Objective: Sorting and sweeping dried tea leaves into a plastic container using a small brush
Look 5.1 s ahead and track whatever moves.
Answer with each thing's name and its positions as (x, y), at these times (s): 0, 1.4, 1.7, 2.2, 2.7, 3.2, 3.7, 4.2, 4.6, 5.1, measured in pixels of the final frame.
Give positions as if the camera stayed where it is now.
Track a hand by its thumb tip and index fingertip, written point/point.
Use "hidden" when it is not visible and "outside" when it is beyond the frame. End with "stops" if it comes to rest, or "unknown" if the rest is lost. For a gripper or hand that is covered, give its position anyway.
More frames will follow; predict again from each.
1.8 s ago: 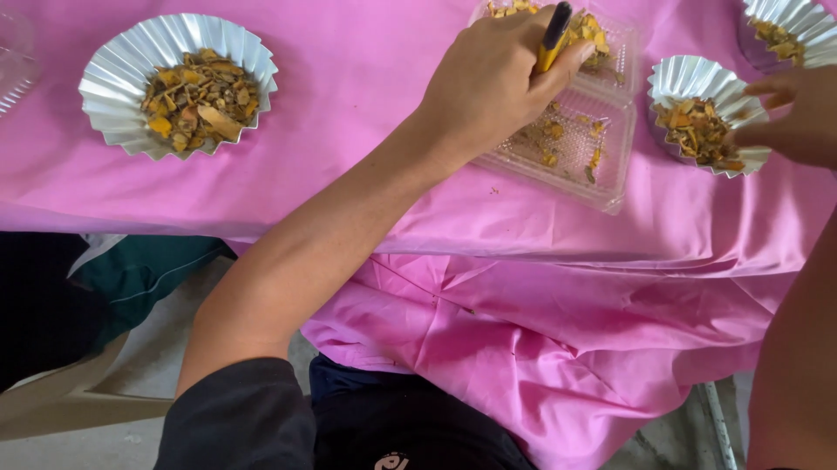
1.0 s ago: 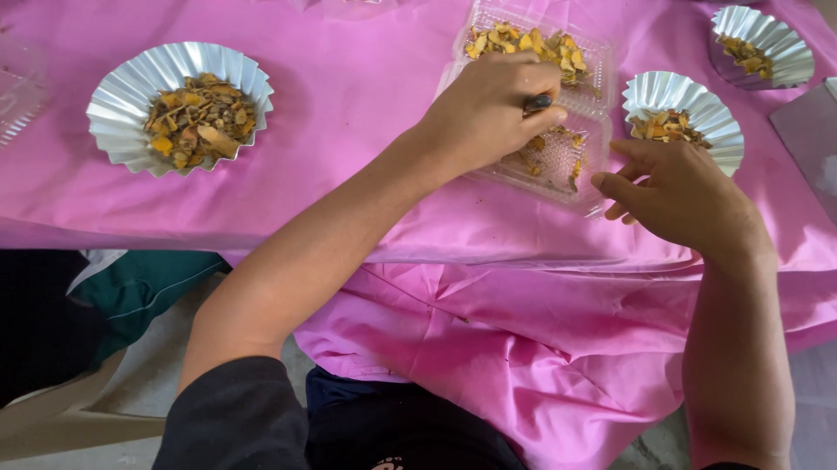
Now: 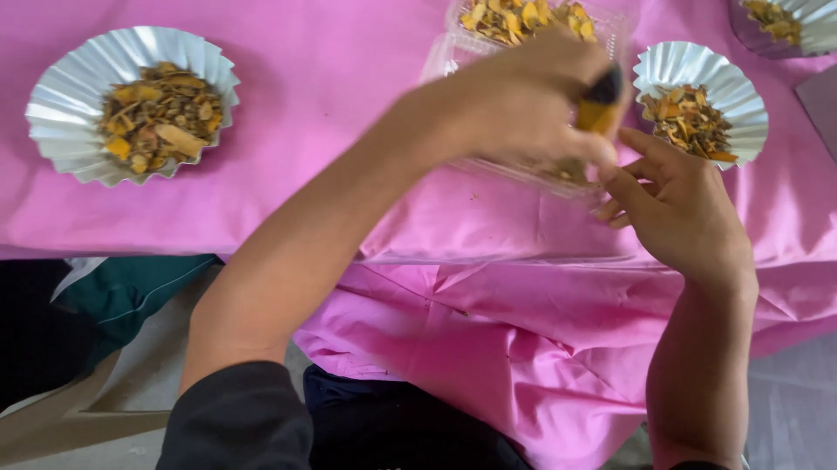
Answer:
small yellow brush with black tip: (591, 117) (542, 40) (594, 55) (598, 86) (560, 48) (545, 46) (504, 44) (566, 44) (455, 99) (563, 29)
small clump of dried leaf bits: (530, 163) (530, 163) (530, 163) (538, 173) (513, 143) (494, 138) (526, 139) (518, 138) (506, 136) (506, 136)
left hand: (601, 157)/(576, 144) (521, 59)/(518, 67) (633, 62)/(592, 69) (634, 94)/(599, 126) (610, 56)/(565, 95) (584, 59)/(533, 78) (543, 73)/(508, 72) (597, 49)/(573, 75) (513, 4)/(502, 18) (553, 40)/(542, 50)
right hand: (603, 171)/(607, 131) (587, 167)/(567, 139) (638, 115)/(642, 131) (612, 134)/(605, 123) (611, 149)/(609, 130) (606, 151)/(605, 134) (606, 150)/(604, 135) (606, 150)/(605, 135) (599, 148)/(592, 145) (586, 138)/(583, 144)

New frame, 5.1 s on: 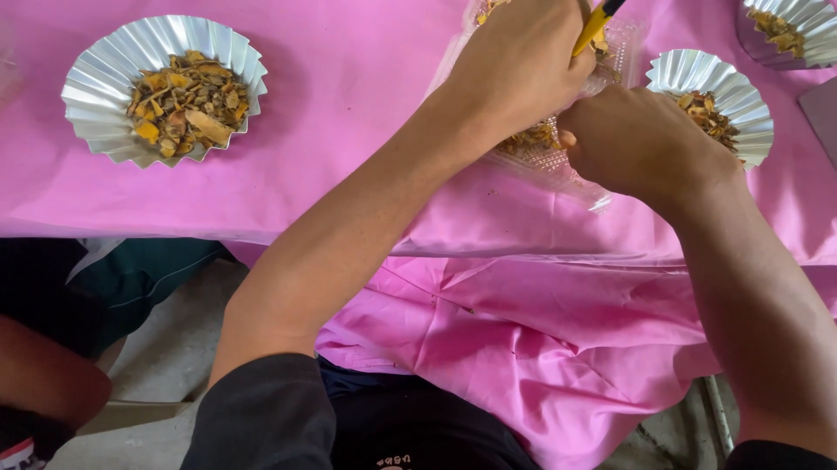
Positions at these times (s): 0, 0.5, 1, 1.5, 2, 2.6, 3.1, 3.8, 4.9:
small yellow brush with black tip: (586, 34) (577, 20) (582, 34) (584, 42) (578, 25) (584, 39) (556, 13) (560, 13) (552, 14)
left hand: (576, 45)/(564, 54) (569, 30)/(555, 26) (564, 46)/(550, 63) (563, 55)/(556, 69) (573, 40)/(570, 36) (565, 59)/(562, 64) (567, 11)/(543, 25) (568, 13)/(548, 27) (563, 16)/(540, 24)
right hand: (604, 141)/(600, 146) (583, 119)/(574, 102) (560, 147)/(563, 126) (516, 142)/(524, 130) (670, 90)/(663, 65) (580, 162)/(586, 163) (544, 165)/(509, 138) (592, 125)/(583, 120) (586, 146)/(555, 125)

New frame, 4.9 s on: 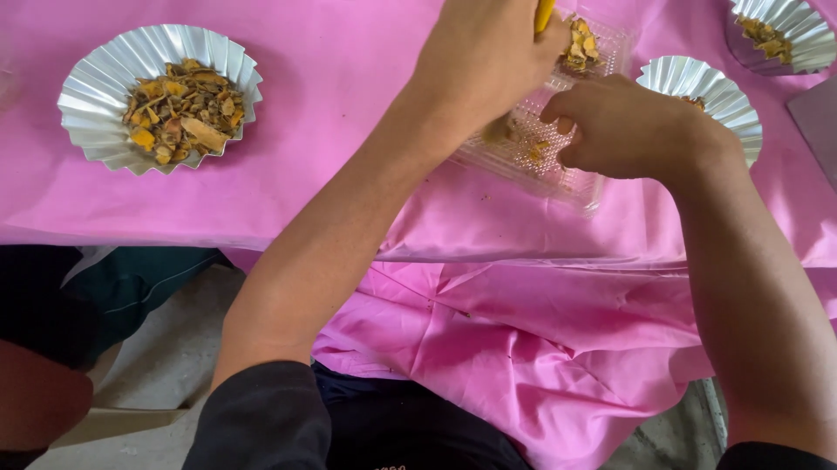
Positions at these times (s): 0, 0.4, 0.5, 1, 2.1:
small yellow brush with black tip: (541, 21) (545, 27) (553, 36) (560, 40) (579, 125)
left hand: (552, 23)/(530, 31) (558, 20)/(544, 40) (568, 37)/(545, 61) (560, 39)/(542, 53) (572, 128)/(561, 113)
right hand: (578, 150)/(547, 129) (575, 169)/(558, 131) (582, 162)/(563, 140) (547, 155)/(517, 152) (754, 75)/(776, 139)

